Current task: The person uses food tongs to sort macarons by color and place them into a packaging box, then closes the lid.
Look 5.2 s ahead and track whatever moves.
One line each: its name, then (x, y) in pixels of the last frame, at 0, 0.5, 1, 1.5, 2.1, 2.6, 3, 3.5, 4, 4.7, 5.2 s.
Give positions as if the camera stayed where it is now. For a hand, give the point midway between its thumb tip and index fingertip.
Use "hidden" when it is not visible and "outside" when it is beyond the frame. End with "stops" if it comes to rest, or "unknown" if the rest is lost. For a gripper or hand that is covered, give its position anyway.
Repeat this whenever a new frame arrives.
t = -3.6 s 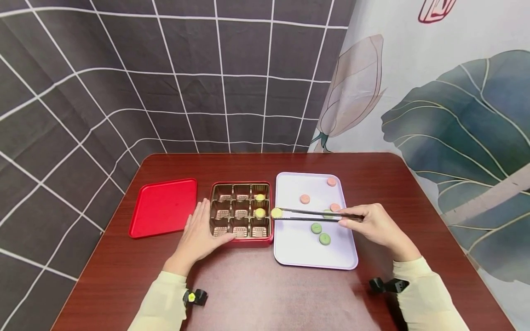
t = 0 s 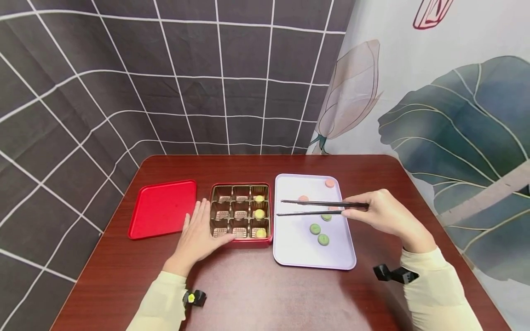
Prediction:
black food tongs: (323, 208) (352, 211) (377, 220) (377, 227) (370, 231) (367, 229) (366, 230) (366, 230) (366, 229) (351, 217) (325, 203)
green macaron: (326, 216) (326, 216) (326, 216) (326, 216) (323, 216) (323, 216) (324, 216) (324, 217) (324, 216) (308, 205) (283, 195)
right hand: (347, 211) (378, 219) (403, 230) (404, 236) (394, 240) (390, 240) (389, 242) (389, 242) (388, 240) (373, 228) (344, 211)

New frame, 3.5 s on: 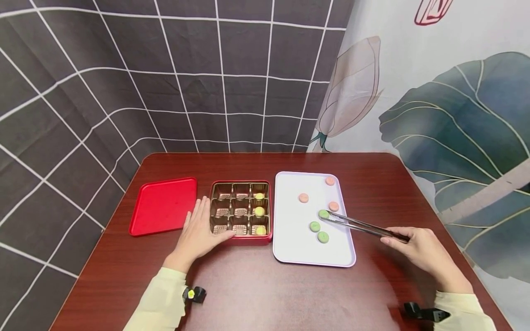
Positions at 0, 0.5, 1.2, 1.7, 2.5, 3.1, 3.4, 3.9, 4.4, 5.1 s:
black food tongs: (366, 228) (366, 227) (351, 214) (325, 201) (291, 190) (280, 189) (275, 187) (272, 187) (269, 186) (267, 187)
green macaron: (324, 214) (324, 214) (307, 203) (282, 193) (251, 188) (243, 189) (239, 190) (239, 191) (239, 193) (240, 196)
right hand: (389, 239) (388, 238) (372, 226) (344, 209) (311, 197) (299, 191) (293, 190) (290, 189) (286, 187) (286, 187)

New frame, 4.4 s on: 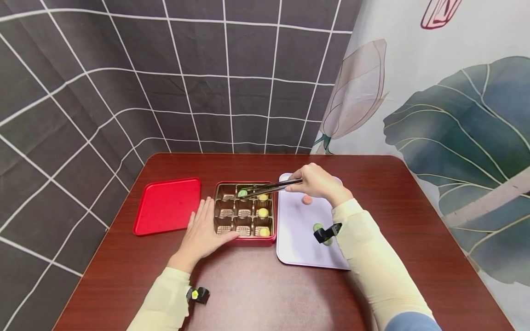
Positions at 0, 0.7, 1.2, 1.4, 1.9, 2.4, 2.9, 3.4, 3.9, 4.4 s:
black food tongs: (273, 188) (271, 188) (274, 188) (280, 188) (315, 200) (343, 210) (359, 219) (366, 227) (363, 235) (363, 235)
right hand: (291, 188) (290, 188) (296, 189) (303, 189) (340, 207) (367, 222) (385, 232) (393, 240) (389, 246) (387, 247)

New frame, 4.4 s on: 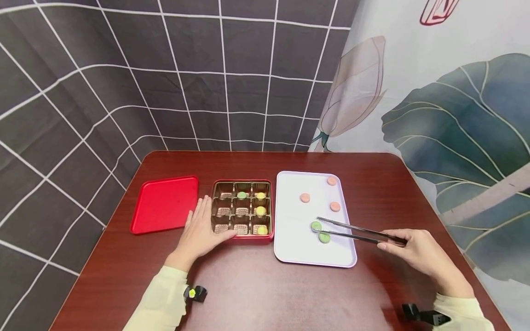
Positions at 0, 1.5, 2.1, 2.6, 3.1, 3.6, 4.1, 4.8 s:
black food tongs: (360, 234) (358, 232) (360, 231) (360, 230) (355, 229) (343, 220) (322, 211) (292, 208)
green macaron: (316, 226) (316, 224) (318, 221) (317, 221) (313, 220) (300, 211) (280, 204) (250, 206)
right hand: (385, 245) (382, 242) (384, 241) (383, 240) (378, 238) (366, 229) (346, 218) (315, 212)

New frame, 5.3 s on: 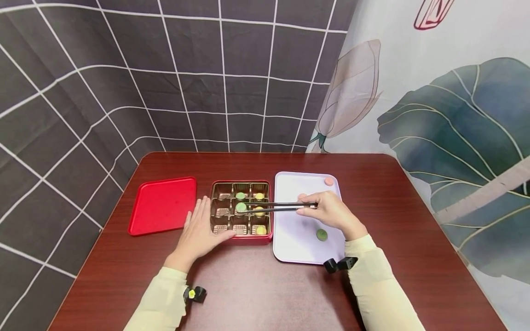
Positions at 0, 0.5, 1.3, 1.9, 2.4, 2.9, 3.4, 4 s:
black food tongs: (280, 207) (275, 203) (270, 201) (269, 200) (269, 200) (280, 203) (308, 208) (343, 212)
right hand: (302, 210) (295, 206) (289, 202) (287, 202) (288, 202) (302, 207) (332, 213) (370, 222)

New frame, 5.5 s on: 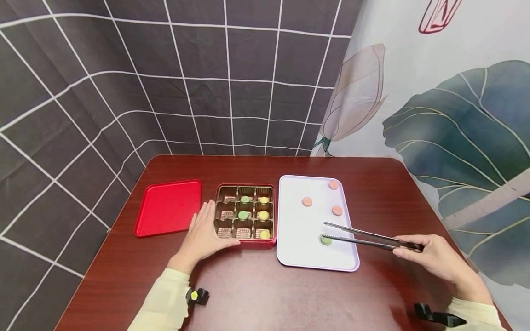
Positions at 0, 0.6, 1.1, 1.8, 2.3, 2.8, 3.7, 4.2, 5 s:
black food tongs: (371, 238) (371, 244) (370, 244) (370, 242) (368, 241) (362, 234) (342, 219) (319, 215) (289, 219)
green macaron: (325, 239) (325, 239) (326, 238) (325, 234) (324, 233) (318, 227) (298, 216) (276, 215) (249, 225)
right hand: (400, 248) (400, 254) (398, 254) (395, 251) (392, 249) (386, 243) (366, 226) (343, 218) (312, 221)

